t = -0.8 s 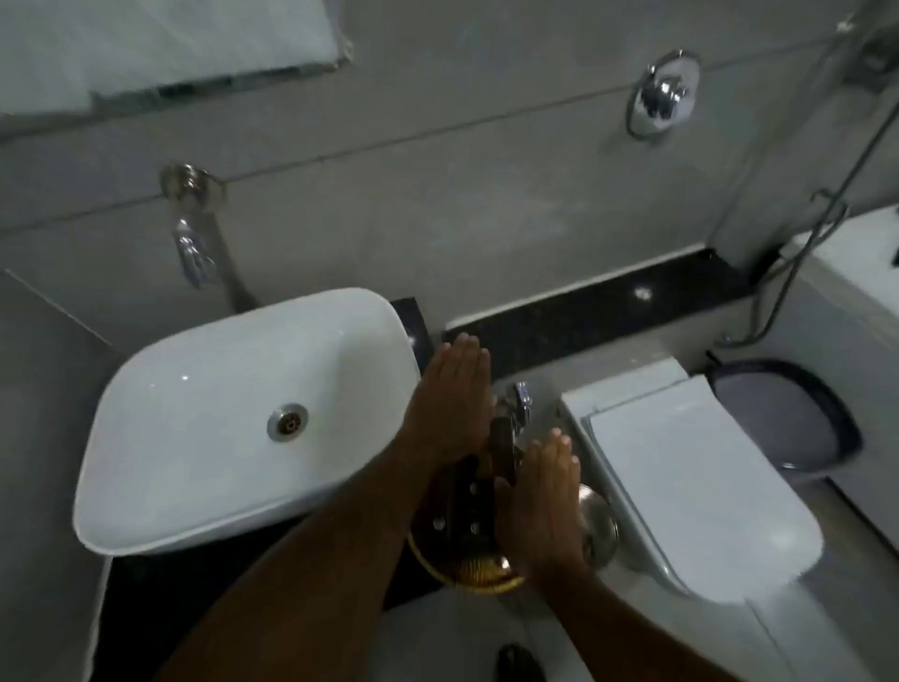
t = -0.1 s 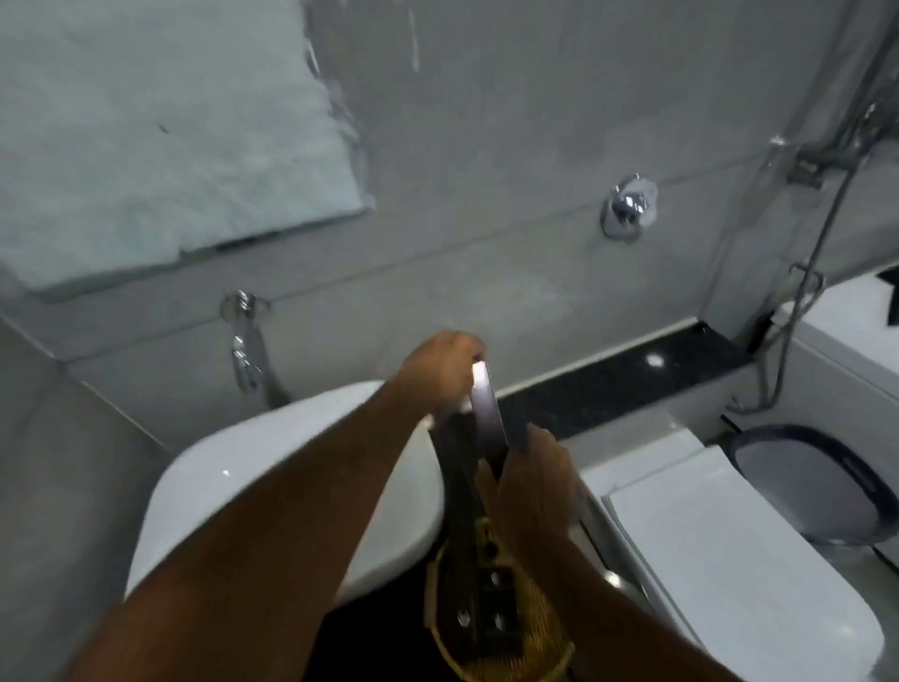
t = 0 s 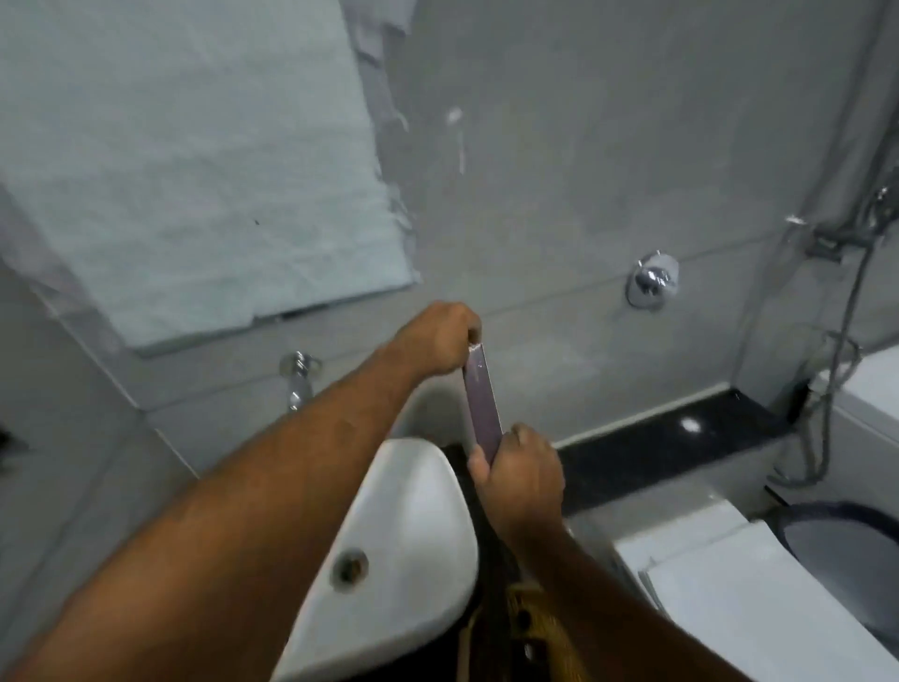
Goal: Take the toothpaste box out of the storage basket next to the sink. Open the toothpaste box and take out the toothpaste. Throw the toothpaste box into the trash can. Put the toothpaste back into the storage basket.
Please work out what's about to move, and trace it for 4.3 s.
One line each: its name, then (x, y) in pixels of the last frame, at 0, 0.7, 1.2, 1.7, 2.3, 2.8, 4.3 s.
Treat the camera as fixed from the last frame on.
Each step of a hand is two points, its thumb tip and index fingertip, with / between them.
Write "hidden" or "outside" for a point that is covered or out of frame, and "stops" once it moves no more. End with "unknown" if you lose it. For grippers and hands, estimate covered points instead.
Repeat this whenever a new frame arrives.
long dark brown toothpaste box: (483, 405) (305, 251) (283, 226) (210, 212) (222, 166) (293, 212) hidden
small white, blue and red toothpaste tube: hidden hidden hidden (241, 354) (54, 341) (187, 297) (658, 675)
white toothbrush: hidden hidden hidden hidden (51, 288) (201, 255) (659, 652)
left hand: (451, 348)/(470, 351) (263, 169)/(285, 169) (248, 276)/(271, 278) (216, 320)/(271, 326) (70, 314)/(92, 318) (204, 272)/(224, 305) (669, 665)/(668, 671)
right hand: (475, 452)/(499, 459) (318, 317)/(351, 309) (328, 192)/(311, 173) (243, 181)/(208, 166) (256, 240)/(272, 209) (310, 265)/(318, 234) (701, 664)/(691, 660)

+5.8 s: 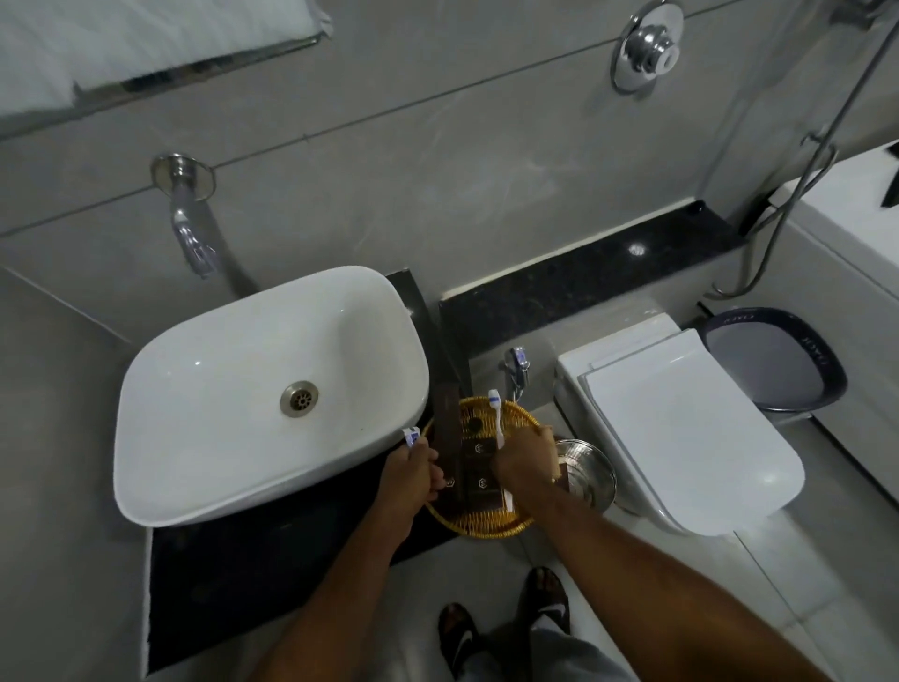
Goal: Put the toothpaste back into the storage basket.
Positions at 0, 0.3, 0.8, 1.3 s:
small white, blue and red toothpaste tube: (413, 442) (427, 437) (509, 456) (523, 452)
left hand: (423, 442)/(439, 457) (436, 438)/(452, 456) (513, 466)/(529, 469) (442, 500)/(438, 438)
right hand: (509, 448)/(508, 454) (509, 446)/(504, 457) (511, 449)/(513, 451) (524, 461)/(535, 440)

